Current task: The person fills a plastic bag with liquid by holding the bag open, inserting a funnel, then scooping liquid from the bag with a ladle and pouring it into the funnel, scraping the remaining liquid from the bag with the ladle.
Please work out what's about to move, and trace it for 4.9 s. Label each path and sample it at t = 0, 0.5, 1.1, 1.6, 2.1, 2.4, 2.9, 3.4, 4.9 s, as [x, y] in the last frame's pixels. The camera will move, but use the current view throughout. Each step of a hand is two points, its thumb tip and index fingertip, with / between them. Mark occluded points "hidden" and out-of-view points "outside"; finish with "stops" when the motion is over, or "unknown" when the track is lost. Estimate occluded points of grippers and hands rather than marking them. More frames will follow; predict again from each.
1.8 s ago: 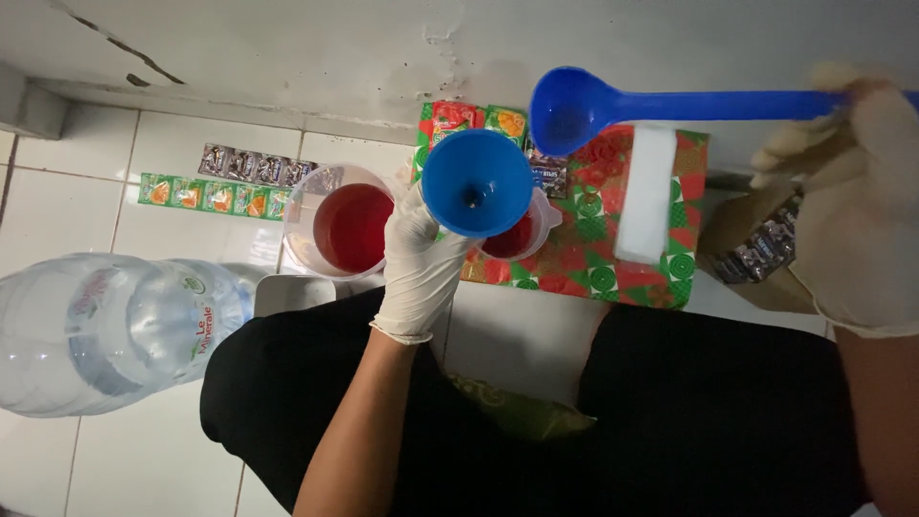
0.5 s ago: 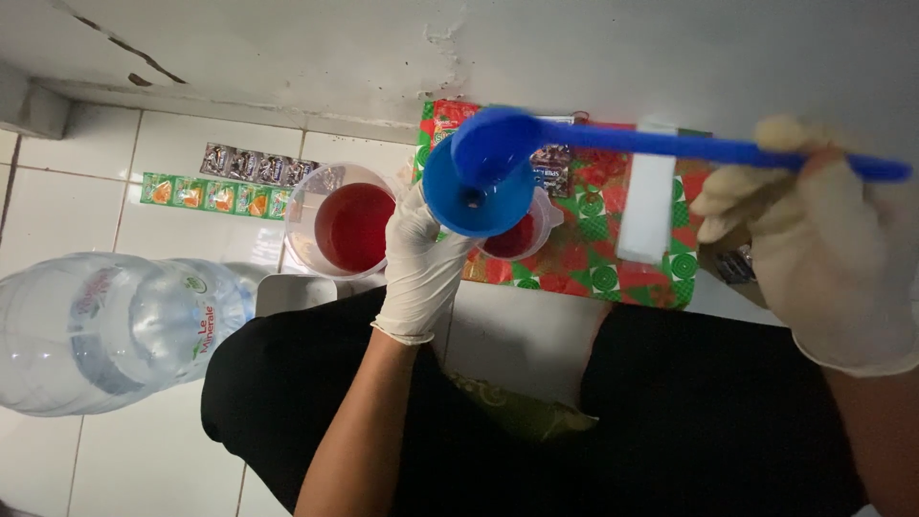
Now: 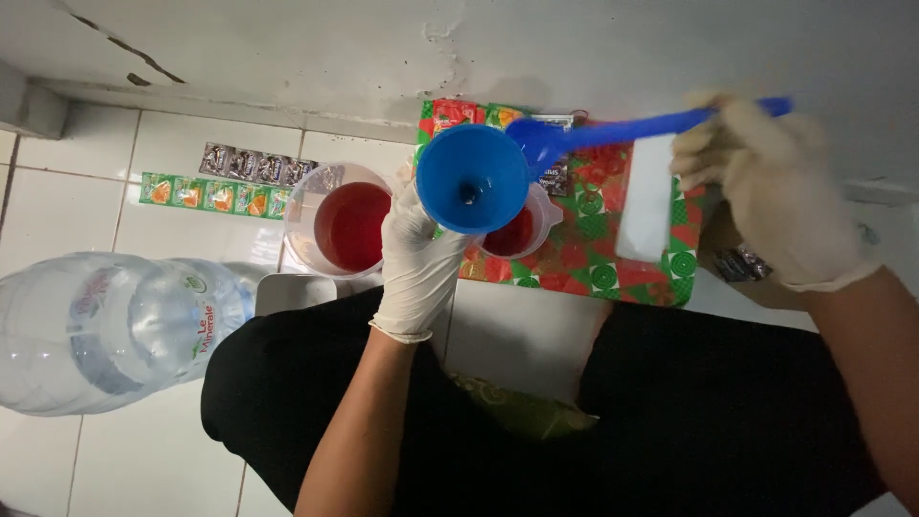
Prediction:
blue plastic ladle: [632, 129] [560, 201] [541, 217] [538, 209] [529, 228] [534, 218] [537, 213] [535, 217] [708, 125]
left hand: [493, 221]/[470, 175] [495, 206]/[477, 214] [489, 201]/[475, 222] [489, 203]/[476, 213] [482, 198]/[468, 225] [484, 196]/[469, 223] [489, 201]/[475, 226] [486, 203]/[474, 213] [486, 221]/[471, 192]
right hand: [733, 109]/[688, 113] [603, 172]/[585, 176] [579, 204]/[560, 207] [563, 220]/[554, 211] [558, 228]/[553, 230] [560, 226]/[548, 214] [565, 228]/[550, 213] [565, 226]/[557, 210] [917, 156]/[852, 145]

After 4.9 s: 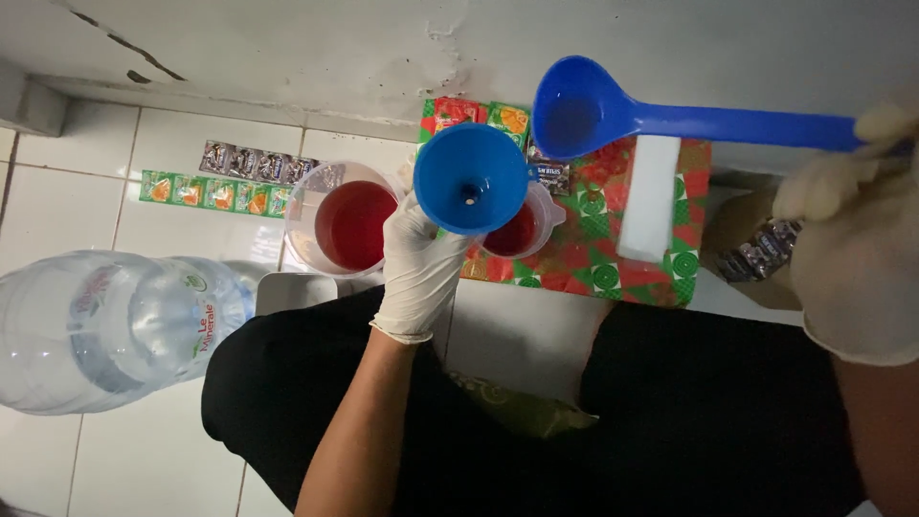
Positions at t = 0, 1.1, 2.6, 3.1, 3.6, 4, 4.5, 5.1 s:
blue plastic ladle: [711, 124] [638, 186] [617, 151] [546, 213] [534, 217] [537, 220] [535, 220] [530, 225]
left hand: [488, 221]/[472, 191] [490, 221]/[482, 203] [490, 219]/[474, 187] [499, 205]/[483, 222] [484, 224]/[470, 195] [497, 207]/[478, 227] stops
right hand: outside/[857, 144] [781, 260]/[712, 232] [717, 120]/[669, 142] [582, 191]/[569, 195] [564, 214]/[548, 212] [569, 212]/[550, 212] [558, 214]/[549, 221] [563, 226]/[548, 217]

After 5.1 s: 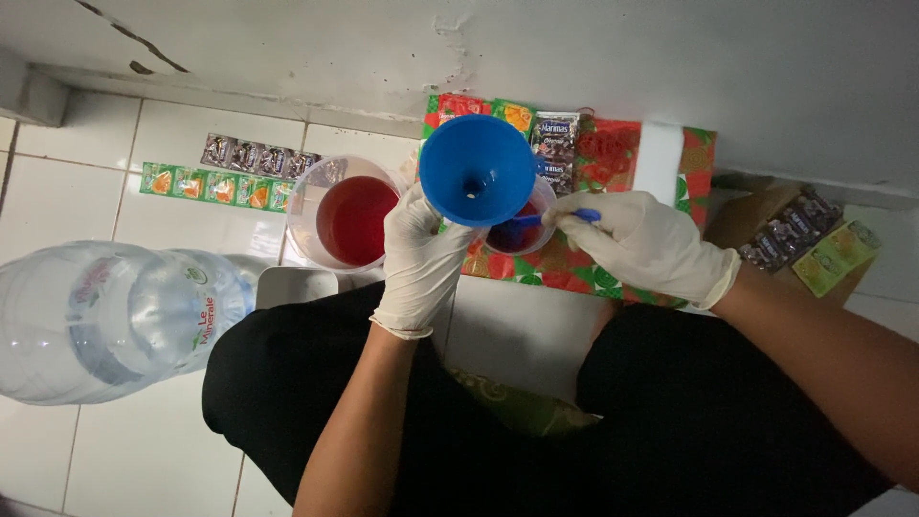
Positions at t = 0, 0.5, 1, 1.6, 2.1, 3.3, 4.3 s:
blue plastic ladle: [534, 221] [540, 214] [558, 191] [707, 115] [696, 147] [646, 179] [619, 189]
blue plastic funnel: [477, 171] [476, 170] [471, 168] [472, 172] [476, 175] [481, 189] [487, 193]
left hand: [507, 200]/[485, 216] [504, 198]/[485, 217] [494, 216]/[468, 172] [495, 217]/[467, 167] [492, 214]/[476, 184] [494, 215]/[481, 185] [494, 218]/[484, 194]
right hand: [568, 222]/[553, 213] [568, 217]/[558, 205] [603, 196]/[586, 188] [774, 118]/[785, 99] outside/[872, 162] [820, 259]/[745, 221] [746, 244]/[689, 212]

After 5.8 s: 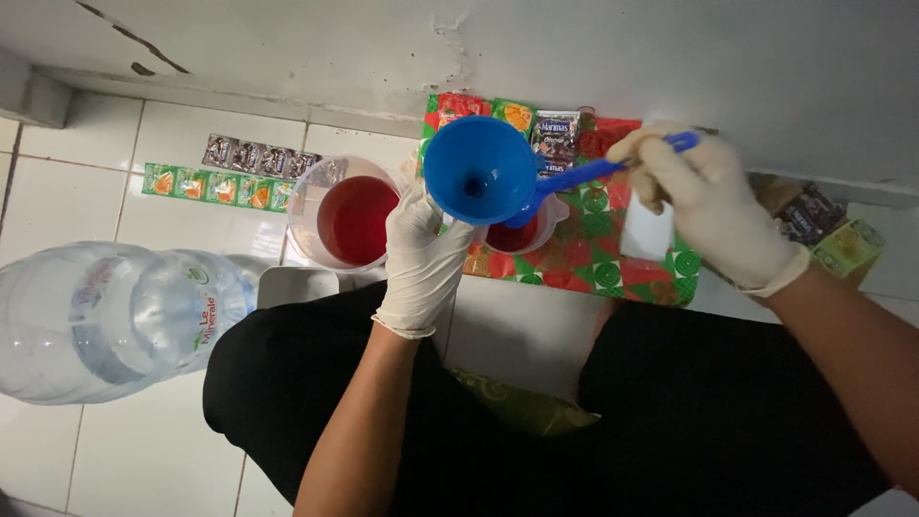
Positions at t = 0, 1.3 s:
blue plastic ladle: [586, 172] [549, 209]
right hand: [644, 146]/[609, 166] [582, 207]/[557, 206]

